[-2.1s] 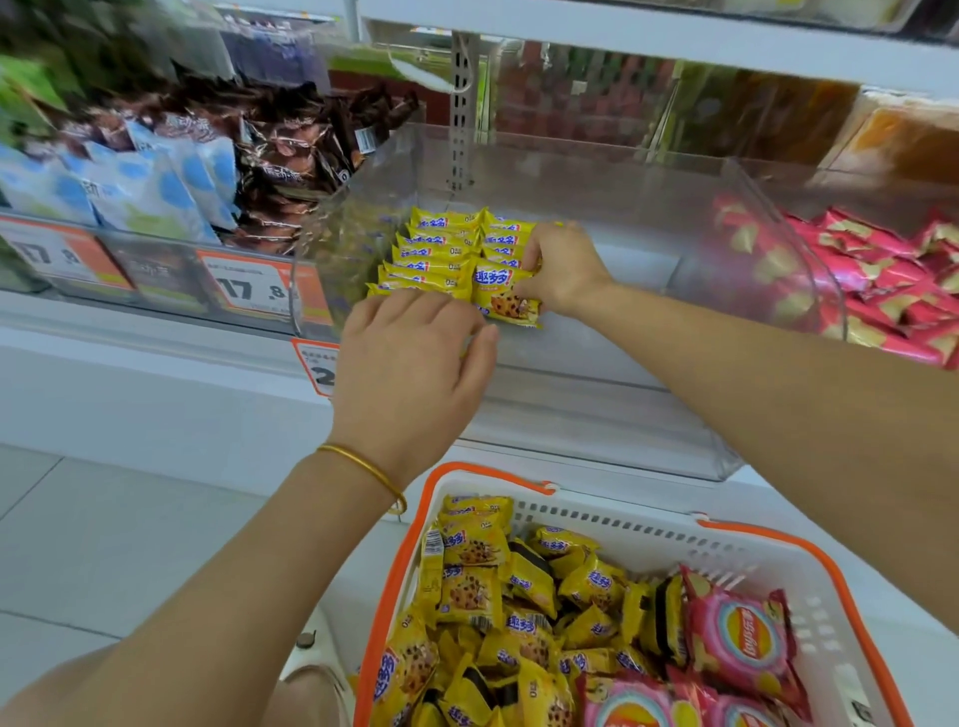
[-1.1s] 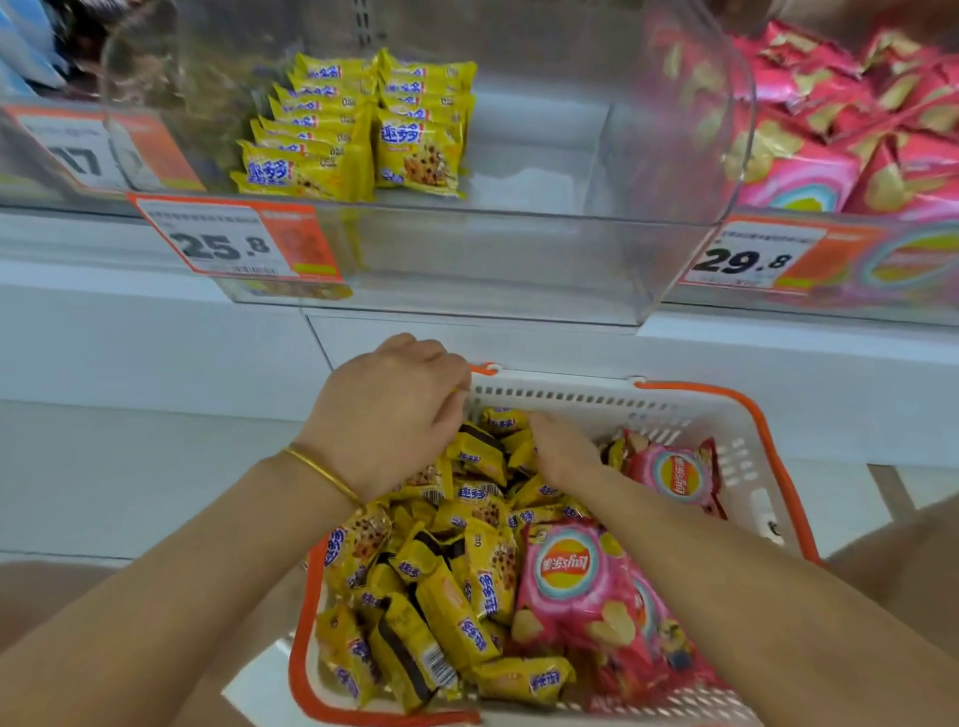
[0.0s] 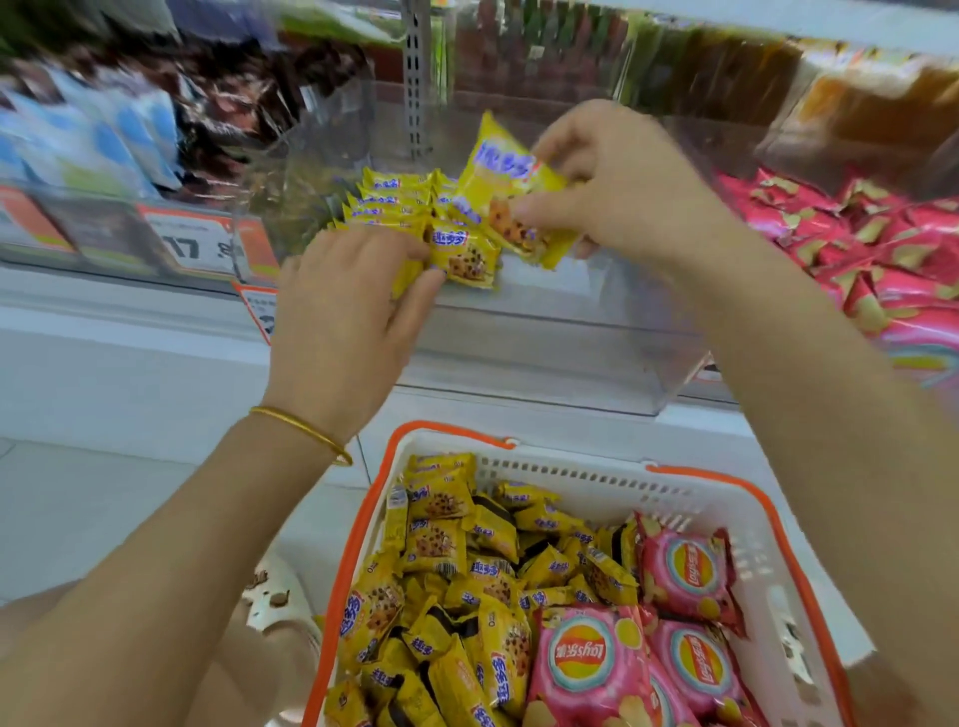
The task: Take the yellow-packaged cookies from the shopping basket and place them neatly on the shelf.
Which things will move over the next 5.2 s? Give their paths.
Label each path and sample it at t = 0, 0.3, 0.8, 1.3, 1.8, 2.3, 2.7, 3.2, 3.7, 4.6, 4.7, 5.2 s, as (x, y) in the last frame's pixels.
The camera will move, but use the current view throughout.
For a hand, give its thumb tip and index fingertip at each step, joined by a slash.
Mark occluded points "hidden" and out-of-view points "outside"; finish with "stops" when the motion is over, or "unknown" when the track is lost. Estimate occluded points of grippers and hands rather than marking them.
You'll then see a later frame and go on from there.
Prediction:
yellow cookie packet: (512, 192) (464, 269) (460, 268) (455, 258) stops
yellow cookie packet: hidden hidden hidden hidden (490, 524) (507, 522) (529, 455) (481, 278) (455, 282) (446, 273) stops
yellow cookie packet: (505, 654) (505, 654) (505, 654) (505, 654) (505, 654) (505, 654) (505, 654) (505, 654) (505, 654) (507, 664) (511, 654) (519, 510)
left hand: (435, 267)/(423, 257) (425, 284)/(414, 303) (427, 281)/(418, 291) (483, 471)/(477, 472) (482, 441)/(487, 435) (506, 489)/(504, 441) (549, 435)/(541, 408) (432, 310)/(422, 307) (432, 322)/(421, 309) (457, 483)/(461, 470) (467, 486)/(470, 475) (514, 500)/(512, 468)
right hand: (498, 211)/(530, 165) (463, 274)/(472, 234) (468, 277)/(471, 216) (507, 489)/(516, 481) (507, 536)/(503, 507) (542, 511)/(530, 515) (539, 479)/(534, 450) (476, 301)/(494, 258) (455, 297)/(464, 232) (490, 634)/(477, 605) (493, 620)/(493, 606) (528, 485)/(524, 476)

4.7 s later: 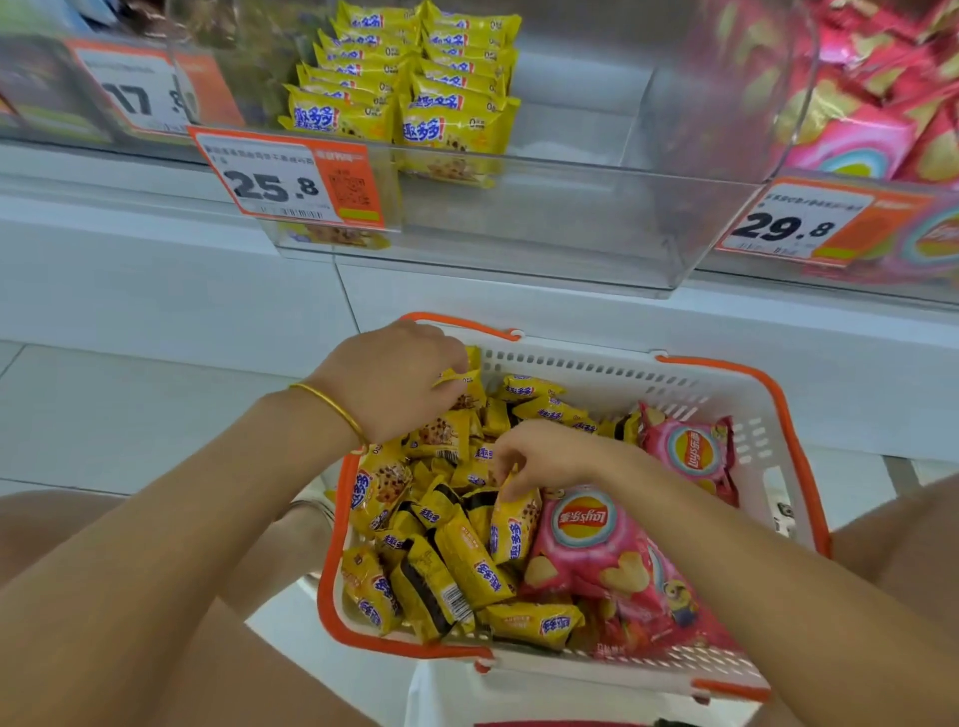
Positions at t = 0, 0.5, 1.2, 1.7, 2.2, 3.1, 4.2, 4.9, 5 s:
yellow cookie packet: (514, 523) (520, 385) (451, 159) (438, 159) (440, 158) (446, 163) (448, 164) (443, 154) (443, 154)
left hand: (469, 367)/(472, 358) (518, 378)/(515, 347) (405, 164)/(391, 154) (398, 177)/(387, 140) (394, 182)/(386, 143) (388, 185)/(388, 132) (389, 193)/(394, 140) (431, 319)/(440, 321) (436, 327)/(450, 318)
right hand: (497, 496)/(498, 485) (532, 363)/(528, 355) (464, 161)/(484, 140) (447, 173)/(459, 114) (455, 162)/(471, 125) (455, 145)/(467, 119) (459, 137)/(470, 114) (462, 410)/(471, 405) (442, 498)/(462, 488)

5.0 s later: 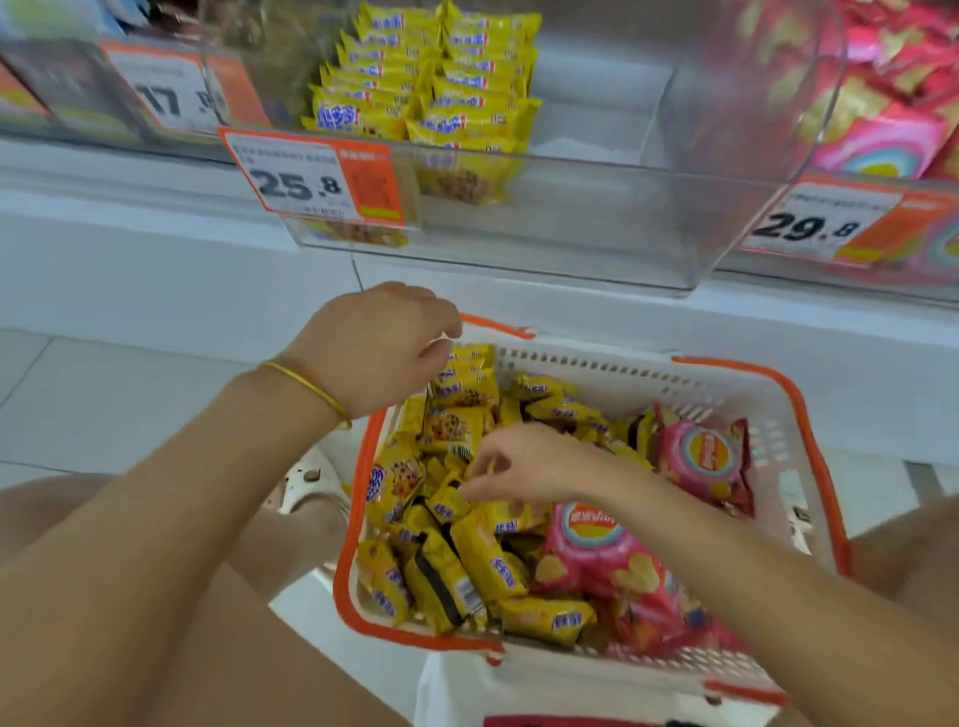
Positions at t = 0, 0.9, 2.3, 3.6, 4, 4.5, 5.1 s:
yellow cookie packet: (487, 555) (512, 336) (465, 176) (465, 165) stops
yellow cookie packet: hidden (502, 458) (502, 458) (519, 430) (591, 159) (470, 190) (471, 190)
left hand: (453, 324)/(467, 315) (511, 342)/(506, 320) (367, 142)/(394, 123) (517, 386)/(510, 375) (488, 145)/(485, 118) (372, 152)/(401, 104) (382, 186)/(421, 137)
right hand: (455, 493)/(476, 484) (586, 288)/(552, 320) (481, 157)/(494, 111) (521, 377)/(519, 378) (581, 132)/(591, 154) (466, 147)/(449, 134) (467, 192)/(485, 134)

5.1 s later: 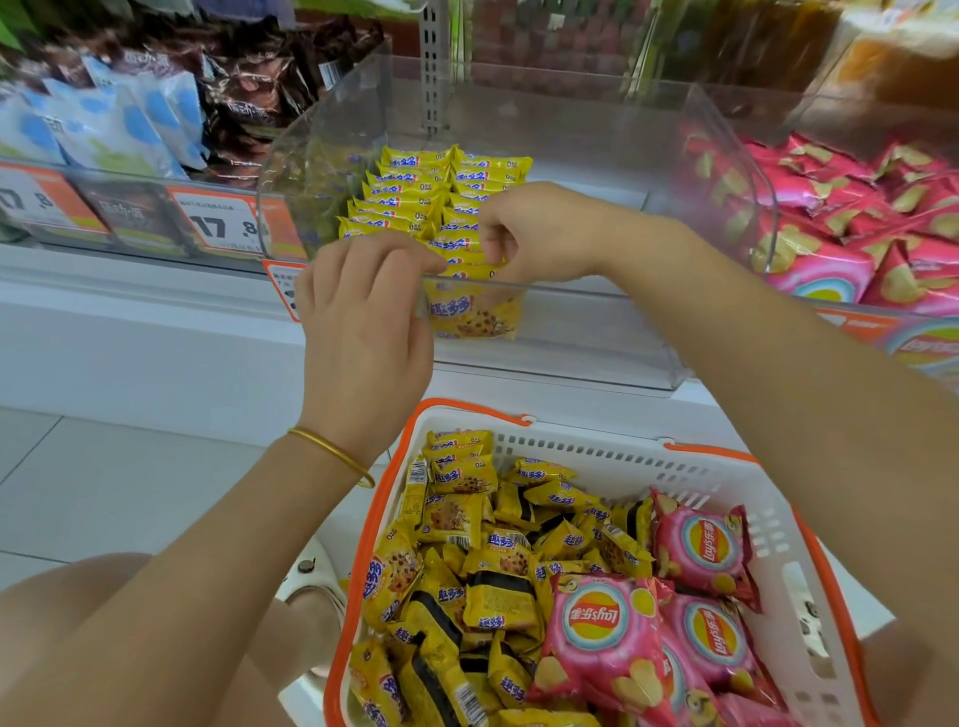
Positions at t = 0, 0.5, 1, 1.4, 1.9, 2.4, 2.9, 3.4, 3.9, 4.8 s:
yellow cookie packet: (475, 309) (478, 324) (478, 324) (478, 324) (478, 324) (478, 324) (485, 310) (491, 267) (482, 266) (466, 286)
yellow cookie packet: (501, 601) (501, 601) (501, 601) (510, 604) (526, 486) (601, 222) (580, 256) (505, 317) (472, 325) (465, 330)
left hand: (401, 311)/(434, 269) (414, 330)/(455, 288) (442, 394)/(481, 379) (461, 410)/(488, 405) (513, 446)/(499, 445) (449, 205)/(453, 230) (495, 240)/(498, 295) (473, 237)/(486, 231) (467, 247)/(428, 289) (520, 465)/(524, 471)
right hand: (471, 308)/(487, 260) (477, 267)/(509, 261) (496, 486)/(483, 473) (469, 577)/(476, 533) (534, 432)/(497, 451) (602, 244)/(599, 235) (590, 273)/(582, 249) (517, 321)/(529, 292) (491, 309)/(484, 304) (574, 521)/(575, 526)

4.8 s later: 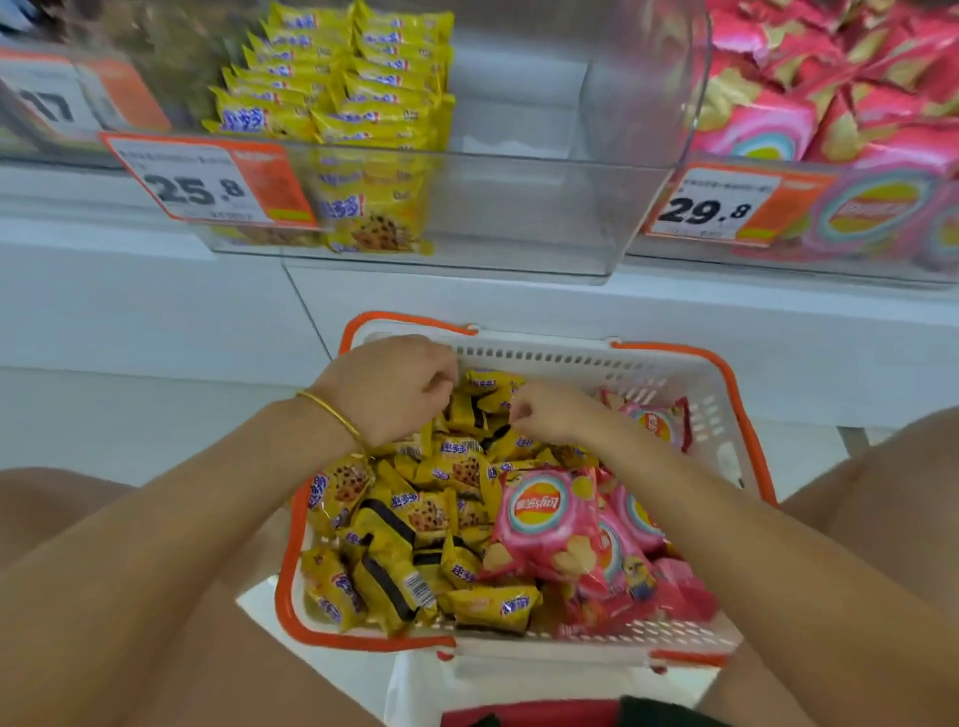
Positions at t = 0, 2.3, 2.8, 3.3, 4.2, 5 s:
yellow cookie packet: (518, 442) (498, 83) (474, 67) (470, 32) stops
yellow cookie packet: (401, 431) (401, 431) (401, 431) (401, 431) (435, 403) (502, 91)
left hand: (453, 367)/(460, 374) (464, 123)/(469, 128) (470, 139)/(437, 151) (415, 190)/(445, 197) (431, 363)/(418, 326) (406, 99)/(410, 123)
right hand: (520, 422)/(522, 427) (481, 86)/(497, 47) (476, 67)/(483, 16) (487, 6)/outside (437, 428)/(445, 356) (498, 97)/(510, 56)

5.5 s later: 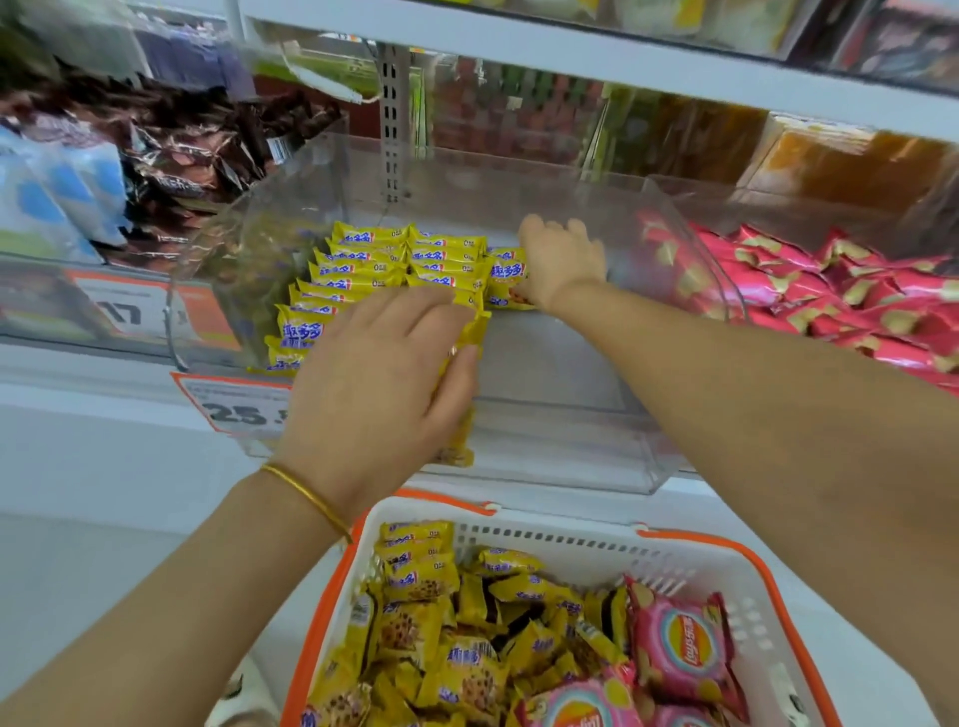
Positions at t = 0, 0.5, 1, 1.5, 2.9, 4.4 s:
yellow cookie packet: (421, 579) (407, 587) (447, 609) (536, 300) (515, 308) (515, 308)
yellow cookie packet: (415, 553) (415, 553) (415, 553) (415, 553) (402, 578) (512, 330)
left hand: (466, 339)/(460, 323) (398, 514)/(410, 512) (470, 503)/(479, 490) (462, 352)/(444, 353) (368, 457)/(398, 427) (394, 434)/(415, 410)
right hand: (529, 275)/(532, 232) (424, 605)/(425, 566) (442, 634)/(463, 598) (536, 301)/(560, 278) (437, 580)/(427, 562) (470, 418)/(471, 409)

